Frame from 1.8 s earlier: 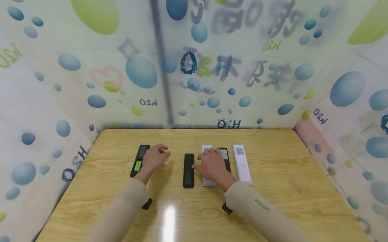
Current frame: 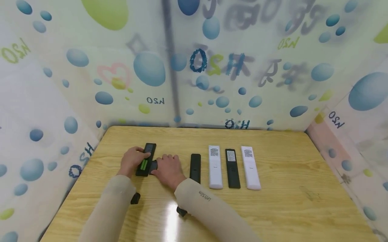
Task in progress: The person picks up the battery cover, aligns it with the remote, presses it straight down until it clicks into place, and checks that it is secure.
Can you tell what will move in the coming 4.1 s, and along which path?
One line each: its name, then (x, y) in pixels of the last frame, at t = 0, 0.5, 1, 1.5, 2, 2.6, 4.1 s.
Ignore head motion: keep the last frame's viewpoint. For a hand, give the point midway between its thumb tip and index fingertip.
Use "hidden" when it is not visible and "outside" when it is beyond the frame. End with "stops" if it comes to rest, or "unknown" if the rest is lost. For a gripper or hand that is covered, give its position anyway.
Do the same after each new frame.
black remote with green batteries: (146, 159) (146, 160) (148, 160) (149, 160) (158, 157) (176, 157) (181, 160)
small black battery cover: (153, 167) (156, 168) (162, 168) (169, 167) (176, 163) (189, 160) (181, 170)
left hand: (143, 153) (143, 153) (144, 154) (147, 154) (155, 147) (171, 145) (177, 148)
right hand: (151, 167) (153, 167) (156, 164) (164, 163) (171, 160) (184, 156) (177, 163)

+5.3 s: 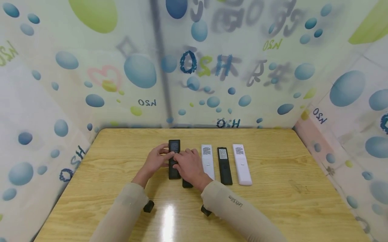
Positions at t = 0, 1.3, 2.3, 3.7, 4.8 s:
black remote with green batteries: (175, 159) (175, 160) (175, 161) (174, 161) (170, 170)
small black battery cover: (174, 170) (175, 172) (174, 172) (174, 173) (169, 180)
left hand: (169, 148) (169, 149) (169, 149) (169, 150) (166, 159)
right hand: (171, 164) (176, 160) (175, 162) (174, 162) (198, 158)

